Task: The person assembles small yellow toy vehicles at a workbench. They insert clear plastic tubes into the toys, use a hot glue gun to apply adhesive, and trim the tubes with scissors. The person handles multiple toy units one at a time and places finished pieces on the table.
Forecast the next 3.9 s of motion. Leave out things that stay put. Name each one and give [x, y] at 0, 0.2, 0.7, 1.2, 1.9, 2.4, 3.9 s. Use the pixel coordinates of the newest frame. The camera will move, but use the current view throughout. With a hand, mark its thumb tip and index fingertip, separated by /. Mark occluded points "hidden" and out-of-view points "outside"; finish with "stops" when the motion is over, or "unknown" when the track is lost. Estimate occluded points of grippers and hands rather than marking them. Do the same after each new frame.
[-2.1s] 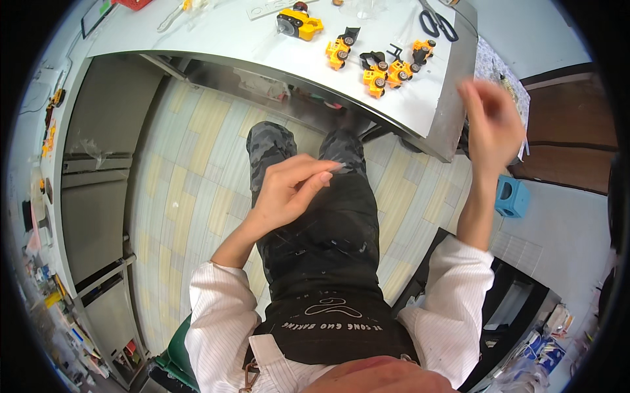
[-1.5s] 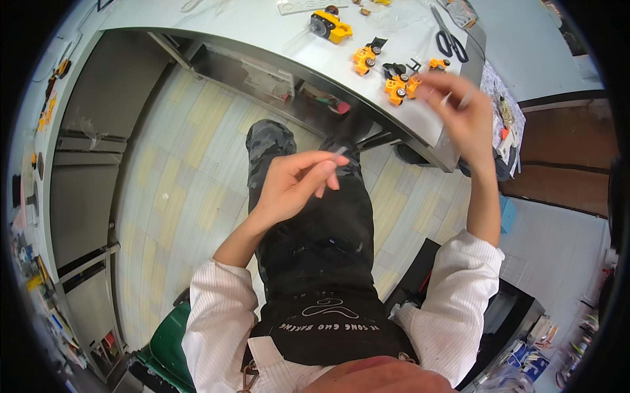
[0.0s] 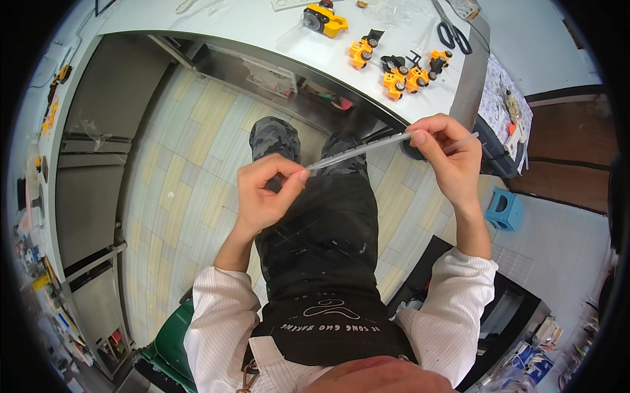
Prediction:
clear plastic tube: [359, 150] [361, 158] [364, 157] [427, 132] [460, 170] hidden [513, 137]
clear plastic tube: [459, 143] [462, 142] [463, 153] [499, 147] [496, 188] hidden [276, 185]
left hand: [303, 173]/[300, 175] [304, 183]/[301, 185] [309, 179]/[303, 183] [280, 178]/[277, 180] [411, 27]/[393, 20] [429, 191]/[430, 196] [283, 175]/[304, 182]
right hand: [414, 136]/[411, 130] [417, 138]/[412, 132] [421, 143]/[420, 140] [484, 126]/[476, 121] [500, 167]/[493, 166] [453, 167]/[449, 162] [525, 104]/[496, 119]

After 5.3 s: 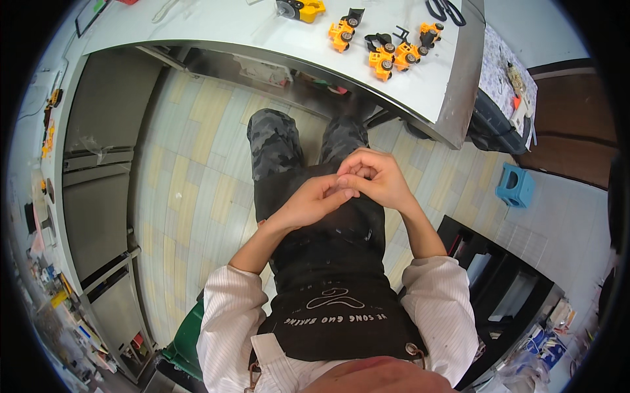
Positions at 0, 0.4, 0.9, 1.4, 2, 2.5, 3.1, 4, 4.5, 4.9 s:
yellow toy excavator: [429, 36] [429, 36] [429, 36] [429, 36] [429, 36] [429, 36] [429, 36] [474, 70] [353, 155] [344, 154]
clear plastic tube: hidden [344, 175] [345, 168] [336, 185] [344, 198] [331, 202] hidden hidden [323, 166] [320, 143]
clear plastic tube: hidden hidden [342, 167] outside stops
left hand: [351, 191]/[353, 196] [342, 183]/[342, 178] [331, 173]/[329, 169] [256, 1]/outside [356, 184]/[366, 169] [335, 193]/[350, 190] [317, 187]/[323, 181] [318, 184]/[323, 178] [346, 177]/[344, 153] [347, 174]/[340, 157]
right hand: [344, 180]/[344, 176] [351, 175]/[352, 173] [355, 167]/[357, 159] [369, 170]/[370, 165] [375, 177]/[377, 169] [364, 168]/[363, 163] [456, 64]/[461, 55] [475, 84]/[468, 78] [368, 161]/[366, 157] [361, 162]/[362, 157]

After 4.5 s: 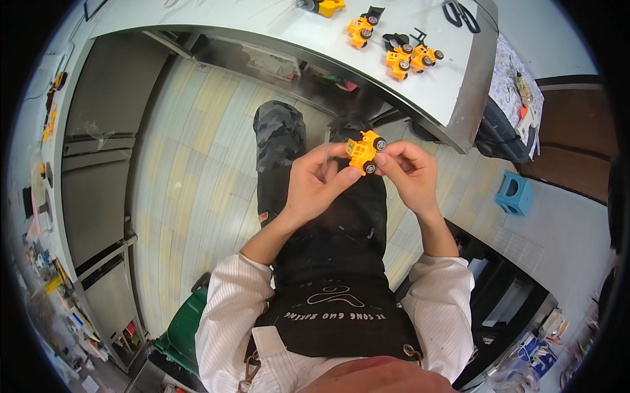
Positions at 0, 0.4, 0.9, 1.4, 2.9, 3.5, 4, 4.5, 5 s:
yellow toy excavator: [364, 152] [354, 151] [362, 162] [331, 162] [321, 166] [303, 152] [320, 166] [317, 189] [319, 190]
white hot glue gun: [524, 96] [524, 96] [524, 96] hidden [532, 111] [569, 138] [546, 186] [474, 208] [458, 217]
clear plastic tube: [333, 161] [330, 138] [341, 152] hidden [314, 132] [291, 118] [336, 131] [339, 154] [338, 154]
left hand: [356, 174]/[354, 149] [357, 170]/[350, 154] [359, 180]/[348, 161] [345, 182]/[342, 146] [335, 172]/[337, 148] [317, 151]/[318, 129] [333, 158]/[335, 134] [323, 175]/[325, 156] [314, 175]/[325, 151]
right hand: [378, 159]/[377, 155] [370, 160]/[372, 155] [350, 157]/[353, 141] [445, 151]/[445, 146] [517, 121]/[527, 128] [546, 144]/[544, 142] [527, 219]/[525, 196] [480, 247]/[492, 195] [478, 254]/[474, 212]

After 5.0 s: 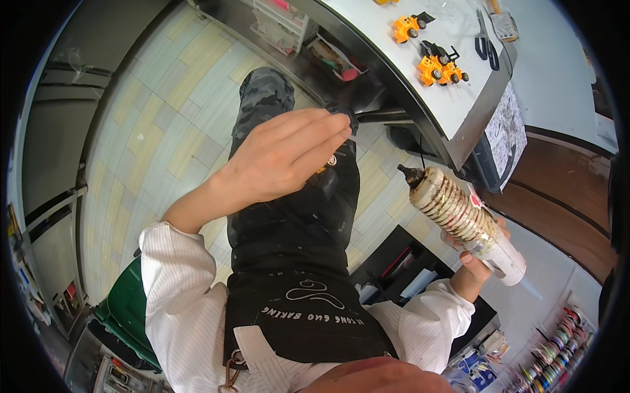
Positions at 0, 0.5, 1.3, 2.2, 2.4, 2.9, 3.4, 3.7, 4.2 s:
yellow toy excavator: [326, 167] [320, 167] [313, 176] [316, 179] [316, 179] [317, 177] [321, 179] [311, 168] [329, 179]
white hot glue gun: [467, 224] [469, 222] [472, 220] [474, 221] [474, 220] [476, 221] [472, 197] [511, 201] [505, 153]
clear plastic tube: [351, 136] [354, 139] [368, 151] [369, 155] [369, 155] [370, 154] [373, 158] [359, 138] [366, 154]
left hand: [316, 151]/[342, 128] [300, 162]/[339, 132] [305, 163]/[341, 150] [308, 169]/[342, 151] [308, 170]/[342, 150] [306, 169]/[343, 149] [311, 169]/[347, 153] [321, 158]/[347, 146] [342, 191]/[361, 176]
right hand: [462, 262]/[461, 224] [458, 262]/[484, 215] [460, 256]/[480, 218] [462, 255]/[476, 221] [464, 253]/[476, 220] [458, 255]/[469, 218] [466, 229]/[478, 188] [507, 222]/[500, 198] [508, 156]/[505, 150]

